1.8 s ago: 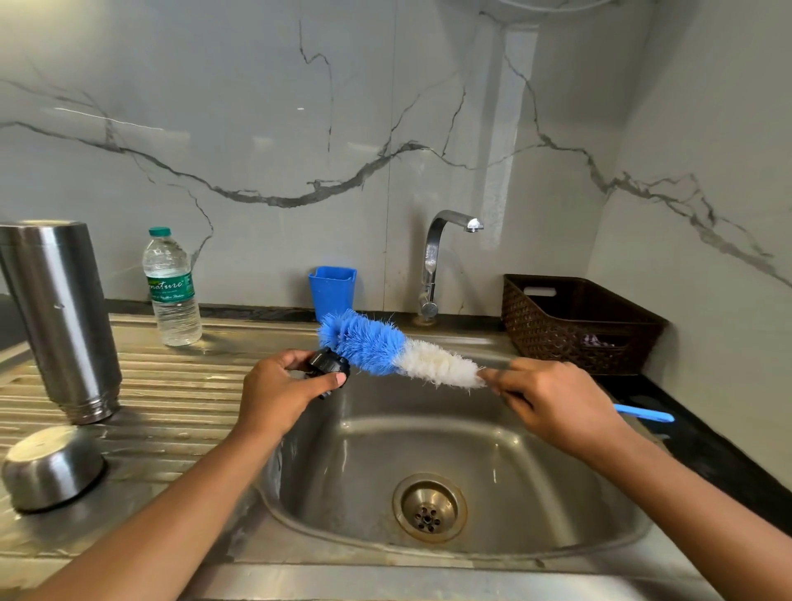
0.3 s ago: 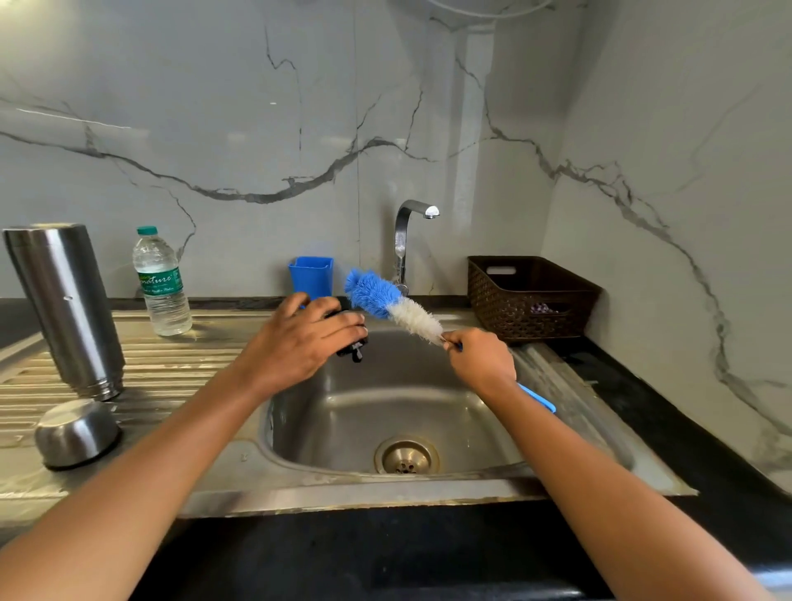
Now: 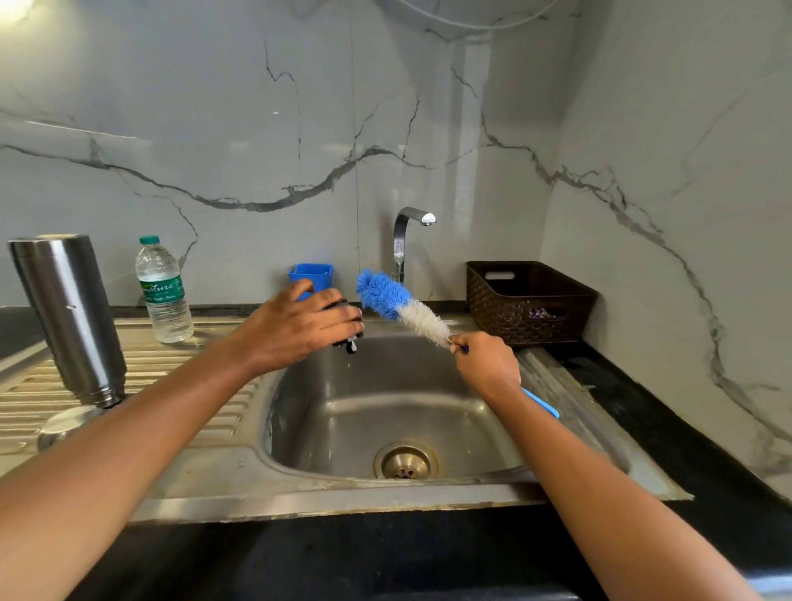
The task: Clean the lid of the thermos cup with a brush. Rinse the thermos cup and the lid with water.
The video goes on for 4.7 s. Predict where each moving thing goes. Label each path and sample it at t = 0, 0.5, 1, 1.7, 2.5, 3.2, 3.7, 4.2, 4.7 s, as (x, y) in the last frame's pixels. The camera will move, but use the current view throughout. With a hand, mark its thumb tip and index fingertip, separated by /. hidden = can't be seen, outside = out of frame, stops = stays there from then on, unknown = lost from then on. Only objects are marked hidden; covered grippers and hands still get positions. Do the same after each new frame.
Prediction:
black thermos lid: (348, 331) (342, 352) (338, 344) (189, 381) (142, 434) stops
blue and white bottle brush: (443, 337) (442, 337) (441, 341) (414, 350) (414, 313) (338, 205) (332, 214) (326, 214) (326, 213)
left hand: (321, 312)/(355, 315) (318, 334)/(350, 336) (319, 340)/(345, 338) (200, 399)/(195, 351) (228, 347)/(211, 308) (260, 370)/(256, 361) stops
right hand: (459, 343)/(449, 338) (459, 343)/(448, 339) (457, 346)/(447, 342) (427, 360)/(421, 354) (425, 317)/(426, 315) (352, 181)/(351, 187) (339, 211)/(335, 201) (337, 223)/(324, 201) (388, 293)/(406, 279)

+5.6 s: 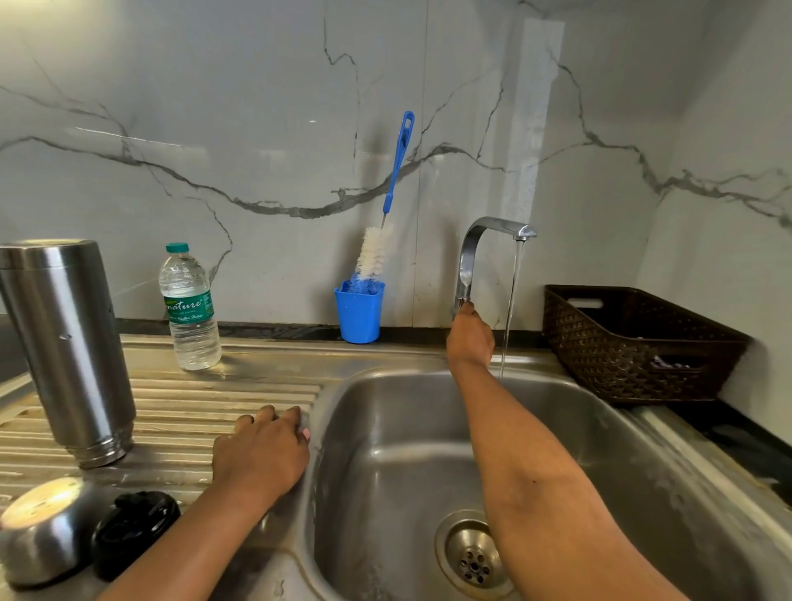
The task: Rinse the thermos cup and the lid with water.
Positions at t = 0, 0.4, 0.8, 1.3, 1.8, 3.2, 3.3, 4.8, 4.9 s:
stainless steel thermos body: (67, 351) (67, 351) (67, 351) (70, 353) (336, 219) (483, 387) (481, 384) (474, 381) (473, 379)
left hand: (303, 417)/(297, 401) (325, 393)/(313, 364) outside (123, 423)/(76, 384) (332, 316)/(290, 256) (472, 433)/(443, 405) (467, 432)/(439, 417) (446, 438)/(444, 432) (442, 435)/(438, 428)
right hand: (457, 333)/(468, 312) (422, 333)/(456, 296) (220, 299)/(244, 264) outside/(87, 237) (326, 126)/(389, 119) (500, 337)/(529, 326) (501, 334)/(531, 324) (500, 325)/(507, 320) (501, 327)/(510, 320)

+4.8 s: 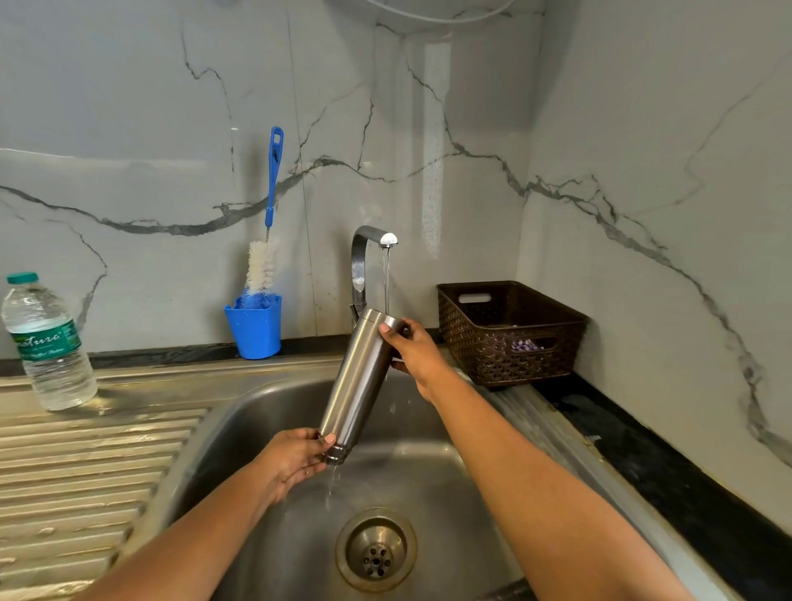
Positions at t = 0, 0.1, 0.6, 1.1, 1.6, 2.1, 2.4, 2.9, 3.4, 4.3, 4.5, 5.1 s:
stainless steel thermos body: (360, 384) (359, 382) (365, 382) (362, 370) (357, 361) (362, 362) (357, 359) (348, 362) stops
left hand: (335, 443)/(333, 437) (332, 440)/(328, 434) (330, 436)/(321, 419) (302, 403)/(317, 417) (291, 392)/(314, 403) (304, 415)/(311, 395) (294, 397)/(315, 412) (284, 400)/(303, 406) (293, 411)/(300, 395) (290, 403)/(297, 395) (289, 399)/(302, 405) (280, 393)/(288, 398)
right hand: (379, 328)/(391, 322) (379, 330)/(395, 321) (390, 334)/(405, 331) (401, 326)/(412, 335) (399, 317)/(413, 328) (396, 315)/(412, 324) (396, 320)/(400, 318) (388, 309)/(398, 327) (394, 311)/(400, 331) (397, 312)/(402, 331) (396, 319)/(397, 326) (395, 324)/(395, 334)

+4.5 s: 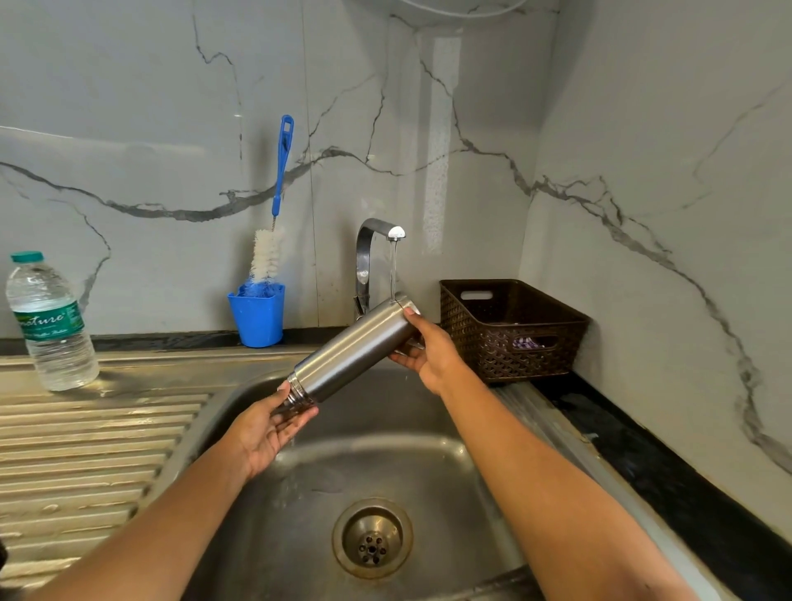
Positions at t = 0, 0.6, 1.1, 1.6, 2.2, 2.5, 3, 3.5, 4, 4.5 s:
stainless steel thermos body: (351, 352) (349, 356) (399, 418) (419, 435) (422, 439) (413, 422) (406, 427) (413, 422) stops
left hand: (292, 387)/(305, 394) (284, 381)/(291, 386) (326, 373)/(328, 362) (405, 381)/(396, 402) (418, 381)/(409, 401) (397, 370)/(396, 382) (398, 373)/(397, 380) (403, 372)/(397, 380) (409, 374)/(401, 382) (402, 366)/(396, 375)
right hand: (401, 313)/(401, 319) (400, 317)/(399, 327) (439, 450)/(429, 438) (431, 484)/(439, 440) (402, 460)/(425, 437) (406, 448)/(414, 434) (401, 458)/(409, 443) (399, 444)/(417, 428) (407, 443)/(420, 421) (406, 425)/(424, 410)

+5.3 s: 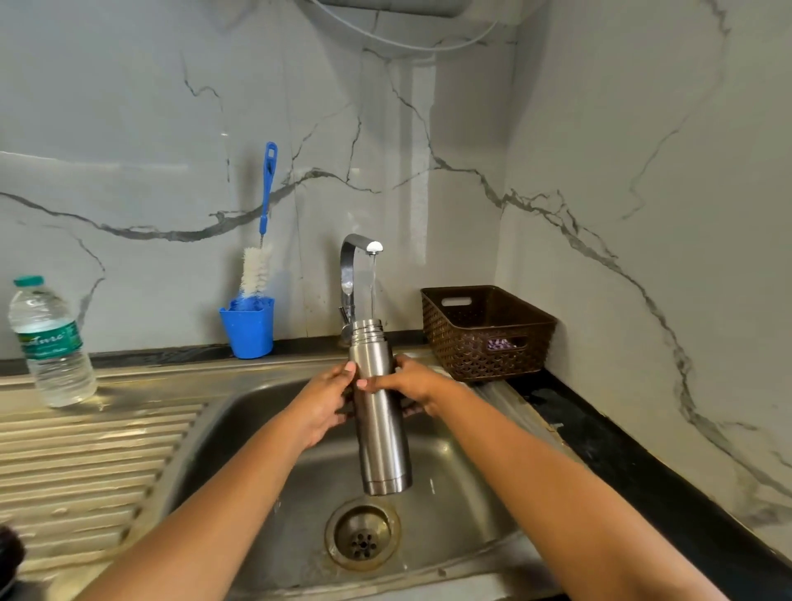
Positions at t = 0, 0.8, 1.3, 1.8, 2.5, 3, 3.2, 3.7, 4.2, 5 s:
stainless steel thermos body: (379, 408) (387, 405) (387, 428) (383, 408) (393, 430) (382, 400) (378, 376) (377, 319) (373, 442) (375, 425)
left hand: (360, 365)/(367, 365) (245, 448)/(219, 410) (226, 452)/(216, 408) (207, 451)/(216, 406) (204, 455)/(216, 405) (208, 457)/(216, 406) stops
right hand: (356, 386)/(378, 365) (363, 395)/(398, 364) (355, 413)/(391, 379) (358, 395)/(392, 365) (356, 433)/(370, 378) (353, 426)/(323, 387) (351, 410)/(318, 373) (356, 370)/(316, 337) (351, 422)/(372, 397) (347, 406)/(379, 378)

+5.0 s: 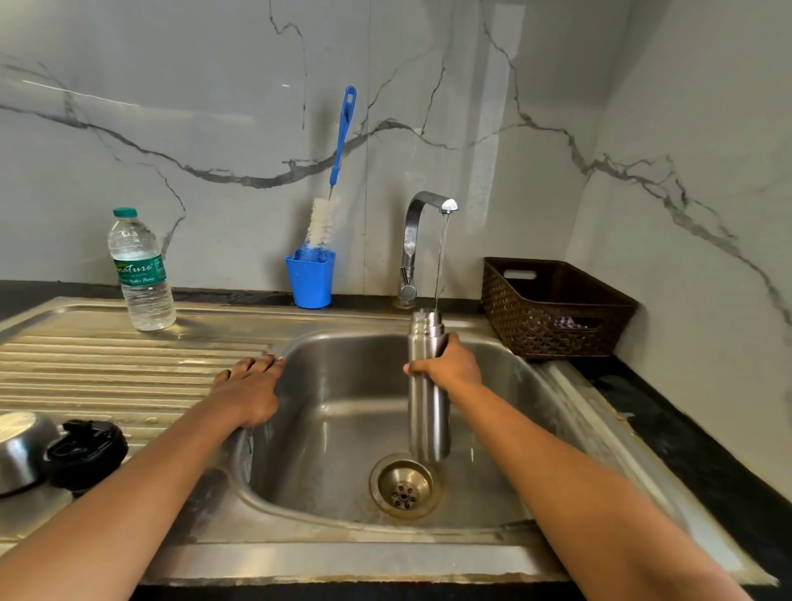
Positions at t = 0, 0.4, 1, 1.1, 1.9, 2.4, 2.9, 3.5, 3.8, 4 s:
stainless steel thermos body: (428, 387) (442, 368) (441, 374) (451, 394) (446, 344) (435, 308) (397, 291) (397, 318) (396, 294) (394, 266)
left hand: (275, 394)/(280, 349) (272, 394)/(280, 349) (272, 392)/(281, 349) (272, 391)/(281, 349) (304, 374)/(299, 336) (363, 392)/(362, 365) (370, 389)/(368, 360) (375, 416)/(364, 369) (396, 382)/(385, 344) (408, 362)/(385, 319)
right hand: (403, 364)/(435, 342) (417, 355)/(449, 330) (418, 360)/(451, 336) (418, 374)/(447, 345) (413, 359)/(415, 297) (424, 356)/(387, 317) (413, 326)/(356, 300) (394, 273)/(416, 266) (389, 249)/(401, 222) (387, 224)/(397, 197)

